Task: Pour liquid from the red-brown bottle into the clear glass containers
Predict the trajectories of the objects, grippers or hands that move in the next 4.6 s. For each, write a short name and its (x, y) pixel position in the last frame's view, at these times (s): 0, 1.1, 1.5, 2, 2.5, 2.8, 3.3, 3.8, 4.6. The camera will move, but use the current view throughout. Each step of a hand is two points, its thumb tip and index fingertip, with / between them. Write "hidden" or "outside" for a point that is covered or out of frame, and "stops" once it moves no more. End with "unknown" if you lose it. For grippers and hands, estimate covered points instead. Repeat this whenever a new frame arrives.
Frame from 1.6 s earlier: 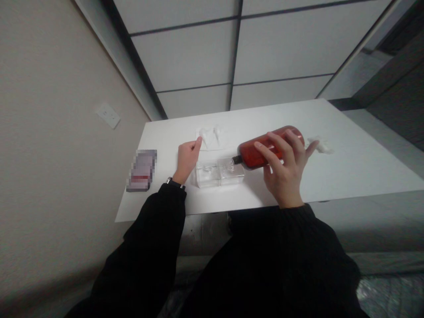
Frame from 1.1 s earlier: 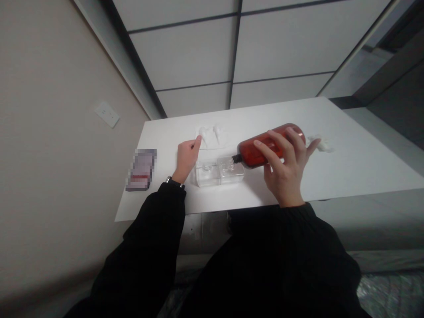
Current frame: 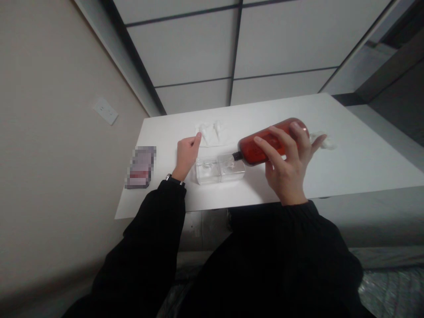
red-brown bottle: (272, 141) (271, 141) (271, 141) (268, 142) (266, 142) (265, 142) (264, 141) (262, 137) (251, 135)
right hand: (270, 156)/(253, 137) (272, 155)/(250, 139) (272, 154)/(250, 140) (272, 153)/(251, 138) (270, 153)/(249, 137) (270, 154)/(247, 137) (271, 152)/(246, 137) (273, 147)/(237, 142) (265, 134)/(226, 147)

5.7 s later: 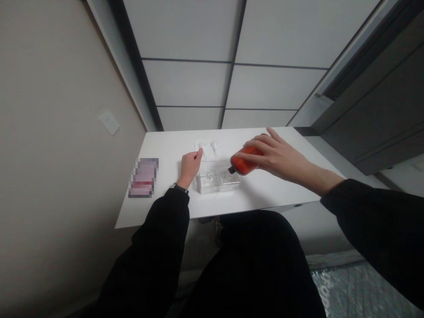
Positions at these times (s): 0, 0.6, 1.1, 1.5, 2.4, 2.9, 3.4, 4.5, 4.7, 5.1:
red-brown bottle: (250, 157) (269, 175) (265, 175) (265, 175) (265, 175) (266, 174) (259, 170) (253, 155) (252, 153) (248, 152)
right hand: (255, 159)/(235, 156) (260, 181)/(276, 168) (284, 185)/(285, 185) (293, 192)/(293, 202) (268, 187)/(293, 170) (252, 185)/(297, 168) (254, 181)/(262, 157) (256, 160)/(231, 160) (254, 159)/(230, 162) (247, 159)/(227, 167)

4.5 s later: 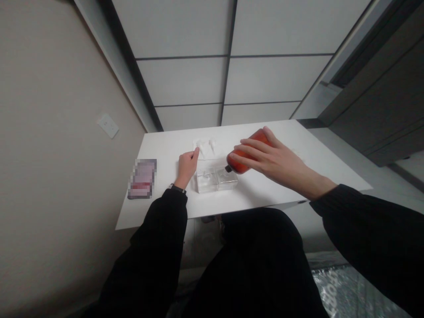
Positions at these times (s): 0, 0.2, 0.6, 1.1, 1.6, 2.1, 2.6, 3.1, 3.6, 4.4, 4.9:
red-brown bottle: (249, 152) (247, 150) (243, 150) (244, 147) (252, 150) (255, 163) stops
black bottle cap: hidden hidden hidden hidden hidden hidden (258, 151) (279, 138) (271, 143) (259, 151) (259, 152)
left hand: (198, 148)/(190, 162) (198, 148)/(191, 161) (199, 147)/(191, 161) (215, 171)/(222, 175) (213, 169)/(220, 177) (202, 152)/(209, 158) (196, 150)/(188, 162) stops
right hand: (253, 157)/(227, 158) (251, 156)/(226, 160) (243, 156)/(223, 166) (239, 157)/(225, 164) (257, 159)/(236, 153) (242, 172)/(256, 155) (255, 158)/(253, 150) (272, 139)/(274, 135) (267, 146)/(269, 135) (255, 153)/(252, 147) (251, 155)/(262, 149)

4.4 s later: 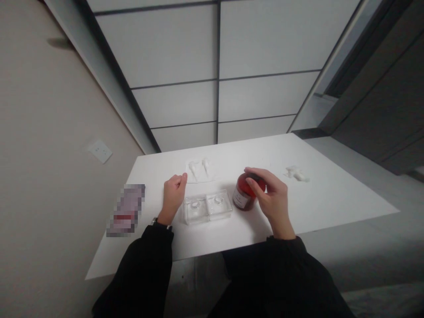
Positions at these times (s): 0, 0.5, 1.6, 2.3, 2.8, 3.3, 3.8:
white pump dispenser head: (193, 169) (193, 169) (192, 171) (184, 188) (191, 202) stops
left hand: (186, 175)/(178, 190) (186, 175)/(178, 189) (197, 166)/(191, 163) (188, 192)/(183, 180) (198, 205)/(196, 197) (202, 210)/(191, 196) (203, 209)/(195, 195)
right hand: (248, 179)/(245, 172) (244, 180)/(256, 174) (243, 182)/(244, 179) (249, 181)/(250, 179) stops

